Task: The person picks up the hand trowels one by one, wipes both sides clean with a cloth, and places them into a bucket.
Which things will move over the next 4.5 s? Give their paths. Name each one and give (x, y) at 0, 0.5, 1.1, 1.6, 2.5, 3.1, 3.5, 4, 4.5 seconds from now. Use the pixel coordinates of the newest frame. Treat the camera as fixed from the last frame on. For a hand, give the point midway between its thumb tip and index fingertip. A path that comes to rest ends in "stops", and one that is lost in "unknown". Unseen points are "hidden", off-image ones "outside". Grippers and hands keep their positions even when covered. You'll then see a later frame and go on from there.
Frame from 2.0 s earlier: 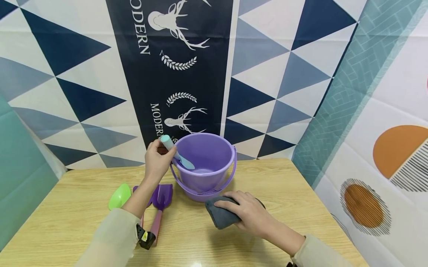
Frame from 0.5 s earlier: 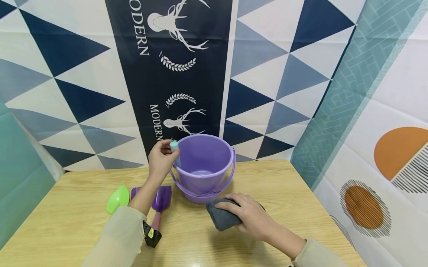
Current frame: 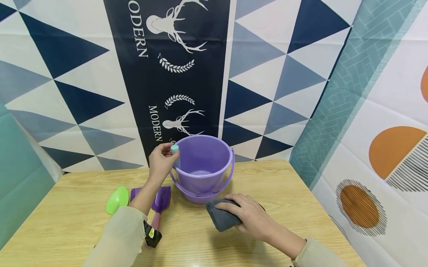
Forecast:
left hand: (183, 148) (183, 150) (182, 150) (181, 150) (170, 157) (159, 165) (152, 169) (143, 175) (132, 184)

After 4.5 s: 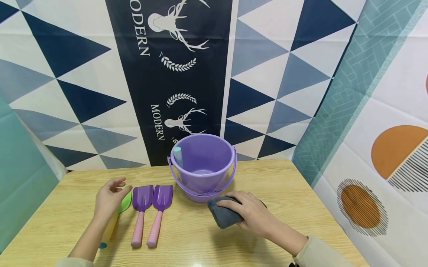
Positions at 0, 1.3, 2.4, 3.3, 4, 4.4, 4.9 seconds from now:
left hand: (134, 183) (122, 207) (122, 218) (118, 220) (118, 220) (122, 220) (128, 221)

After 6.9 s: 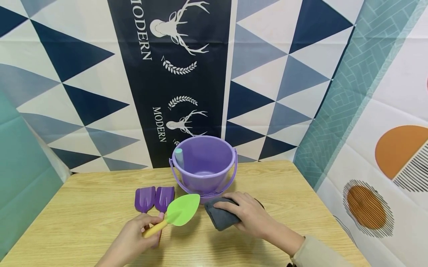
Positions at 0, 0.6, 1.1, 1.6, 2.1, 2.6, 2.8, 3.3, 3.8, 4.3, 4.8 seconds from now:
green trowel with yellow handle: (168, 220) (183, 221) (189, 222) (192, 221) (189, 220) (189, 218) (188, 217) (187, 217) (188, 218) (190, 212) (191, 210)
dark gray cloth: (228, 212) (221, 211) (217, 211) (219, 210) (229, 202) (218, 210) (223, 207) (227, 201) (229, 200) (221, 210) (232, 202)
left hand: (169, 228) (182, 229) (188, 228) (193, 227) (188, 227) (190, 224) (188, 224) (187, 223) (188, 225) (189, 219) (188, 221)
right hand: (229, 213) (221, 212) (217, 212) (213, 209) (223, 199) (210, 209) (215, 206) (219, 199) (221, 197) (213, 207) (224, 200)

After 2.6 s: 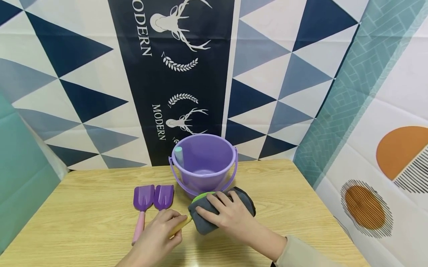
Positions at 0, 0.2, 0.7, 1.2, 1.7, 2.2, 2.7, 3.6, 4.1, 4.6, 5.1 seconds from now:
green trowel with yellow handle: (189, 218) (189, 217) (188, 217) (189, 218) (190, 212) (192, 210) (191, 213) (194, 207) (190, 209) (193, 212) (191, 213)
dark gray cloth: (219, 211) (224, 207) (229, 202) (230, 200) (222, 210) (233, 202) (221, 210) (229, 211) (240, 201) (230, 198) (237, 196)
right hand: (211, 209) (216, 206) (220, 199) (222, 197) (214, 207) (225, 200) (213, 207) (221, 208) (231, 198) (222, 194) (232, 192)

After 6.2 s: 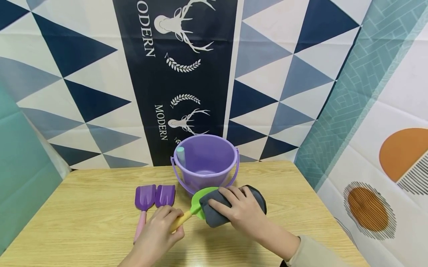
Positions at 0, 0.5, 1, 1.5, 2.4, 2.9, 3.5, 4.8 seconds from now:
green trowel with yellow handle: (192, 211) (191, 210) (187, 207) (195, 202) (197, 195) (199, 194) (202, 199) (200, 194)
dark gray cloth: (231, 205) (232, 205) (242, 191) (239, 190) (238, 186) (233, 190) (238, 182) (227, 196)
left hand: (187, 221) (187, 221) (183, 219) (192, 216) (195, 210) (198, 209) stops
right hand: (223, 201) (225, 202) (245, 188) (238, 184) (240, 179) (234, 185) (240, 175) (229, 192)

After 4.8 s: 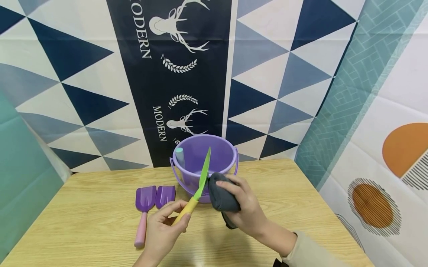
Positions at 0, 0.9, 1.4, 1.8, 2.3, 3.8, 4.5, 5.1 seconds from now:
green trowel with yellow handle: (199, 194) (199, 195) (204, 203) (203, 199) (202, 198) (196, 196) (197, 189) (186, 180)
dark gray cloth: (224, 196) (222, 195) (235, 181) (227, 193) (234, 185) (232, 178) (219, 195) (223, 199)
left hand: (197, 210) (196, 209) (201, 215) (201, 211) (199, 209) (193, 207) (195, 200) (184, 195)
right hand: (226, 191) (224, 189) (237, 173) (227, 186) (237, 177) (236, 170) (223, 192) (225, 198)

